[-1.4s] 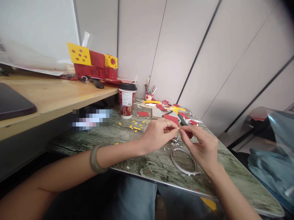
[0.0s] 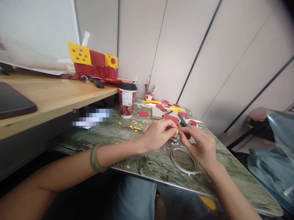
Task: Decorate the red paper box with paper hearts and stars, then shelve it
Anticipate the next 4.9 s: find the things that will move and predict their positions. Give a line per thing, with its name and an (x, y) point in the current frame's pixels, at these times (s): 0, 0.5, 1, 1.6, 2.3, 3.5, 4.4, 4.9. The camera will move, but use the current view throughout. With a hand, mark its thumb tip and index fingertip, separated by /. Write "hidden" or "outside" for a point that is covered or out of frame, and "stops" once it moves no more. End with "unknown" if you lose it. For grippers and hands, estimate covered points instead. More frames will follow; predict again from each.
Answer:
small multicolored paper heart: (178, 130) (179, 130) (179, 130) (181, 130) (184, 132) (184, 133) (181, 129) (186, 127)
left hand: (176, 129)/(178, 133) (177, 129)/(178, 133) (178, 129)/(179, 132) (178, 130)/(180, 132) (178, 135)/(184, 133) (183, 135)/(184, 135) (179, 130)/(183, 129) (170, 121)/(173, 119)
right hand: (181, 133)/(178, 134) (183, 131)/(180, 135) (184, 132)/(183, 135) (185, 132)/(184, 134) (193, 126)/(192, 131) (187, 137)/(186, 137) (186, 134)/(184, 131) (189, 129)/(187, 131)

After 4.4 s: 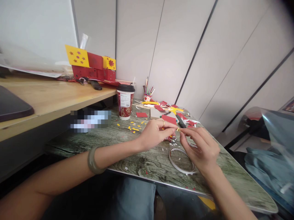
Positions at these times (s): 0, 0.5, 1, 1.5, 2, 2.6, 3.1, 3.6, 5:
red paper box decorated with stars and hearts: (169, 127) (169, 127) (168, 128) (169, 125) (175, 129) (176, 130) (178, 127) (177, 130) (175, 118)
small multicolored paper heart: (178, 129) (183, 128) (182, 129) (184, 125) (182, 125) (182, 126) (191, 121) (182, 123) (180, 126)
left hand: (176, 130)/(179, 129) (167, 122)/(170, 120) (160, 129)/(165, 111) (165, 128)/(168, 116) (174, 133)/(172, 116) (175, 134)/(171, 116) (173, 129)/(171, 117) (173, 131)/(171, 118) (175, 124)/(166, 111)
right hand: (183, 134)/(180, 132) (185, 129)/(184, 131) (183, 130)/(184, 132) (185, 126)/(184, 129) (184, 126)/(184, 130) (185, 127)/(185, 129) (194, 123)/(194, 122) (186, 126)/(185, 125) (181, 127)/(180, 130)

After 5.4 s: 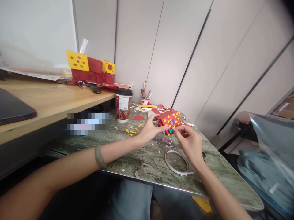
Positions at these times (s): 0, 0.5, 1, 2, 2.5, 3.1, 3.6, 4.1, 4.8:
red paper box decorated with stars and hearts: (170, 121) (170, 120) (171, 120) (171, 120) (171, 120) (173, 119) (171, 125) (162, 130) (161, 130)
small multicolored paper heart: (174, 128) (171, 129) (173, 128) (172, 127) (172, 127) (172, 126) (165, 130) (156, 133) hidden
left hand: (170, 127)/(161, 115) (169, 127)/(159, 115) (170, 127)/(158, 116) (170, 126)/(157, 116) (170, 126)/(158, 116) (168, 123)/(158, 116) (165, 124)/(166, 115) (151, 126)/(154, 121) (156, 135)/(150, 132)
right hand: (175, 129)/(175, 132) (173, 130)/(173, 134) (174, 129)/(174, 133) (174, 129)/(174, 133) (174, 129)/(174, 133) (184, 129)/(181, 128) (182, 128)/(185, 119) (174, 133)/(176, 124) (165, 136)/(168, 125)

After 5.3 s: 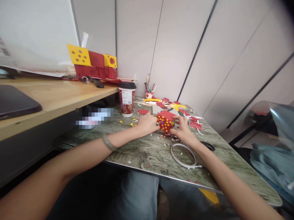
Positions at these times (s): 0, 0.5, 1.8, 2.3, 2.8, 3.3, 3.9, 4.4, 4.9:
red paper box decorated with stars and hearts: (166, 122) (166, 122) (165, 122) (168, 121) (169, 122) (168, 121) (169, 121) (170, 123) (172, 115)
left hand: (158, 126)/(155, 124) (156, 125)/(155, 124) (153, 122)/(157, 113) (160, 121)/(162, 112) (163, 129)/(166, 116) (164, 128)/(166, 115) (161, 126)/(165, 115) (160, 131)/(162, 113) (158, 125)/(161, 108)
right hand: (171, 130)/(173, 119) (172, 130)/(173, 118) (171, 128)/(174, 115) (176, 121)/(178, 115) (169, 128)/(176, 112) (165, 127)/(172, 113) (167, 128)/(172, 113) (176, 127)/(179, 116) (175, 125)/(183, 107)

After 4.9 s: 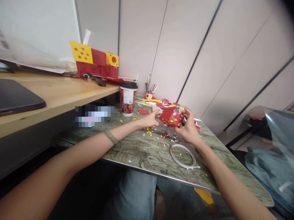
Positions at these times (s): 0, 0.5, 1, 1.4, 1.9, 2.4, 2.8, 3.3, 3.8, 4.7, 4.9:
red paper box decorated with stars and hearts: (172, 116) (173, 116) (165, 114) (163, 124) (169, 121) (170, 120) (173, 116) (172, 119) (169, 119) stops
left hand: (158, 125)/(162, 109) (167, 119)/(168, 108) (157, 112)/(162, 106) (155, 117)/(165, 113) (154, 114)/(166, 107) (166, 117)/(177, 114) (167, 124)/(173, 103) (162, 126)/(169, 109) (160, 125)/(168, 110) (159, 125)/(170, 110) (159, 126)/(170, 110)
right hand: (174, 126)/(183, 109) (175, 127)/(181, 109) (171, 128)/(183, 109) (168, 136)/(170, 116) (171, 131)/(178, 113) (171, 130)/(180, 113) (173, 127)/(183, 111) (173, 128)/(183, 110) (172, 127)/(183, 109) (181, 121)/(179, 117) (181, 122)/(179, 117)

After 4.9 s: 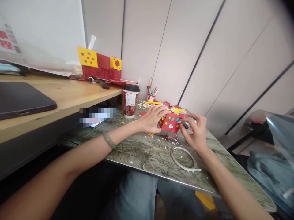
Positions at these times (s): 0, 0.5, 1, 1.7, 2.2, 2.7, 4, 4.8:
red paper box decorated with stars and hearts: (170, 122) (170, 124) (173, 122) (174, 119) (170, 120) (169, 121) (176, 117) (174, 121)
left hand: (161, 128)/(172, 113) (163, 131)/(172, 115) (165, 129)/(170, 109) (167, 131)/(171, 105) (165, 126)/(169, 108) (166, 127)/(169, 110) (168, 124)/(179, 117) (169, 130)/(181, 126)
right hand: (182, 125)/(180, 119) (178, 128)/(173, 120) (172, 132)/(181, 112) (173, 132)/(183, 115) (171, 133)/(180, 114) (173, 131)/(176, 116) (184, 123)/(186, 123) (185, 124)/(185, 124)

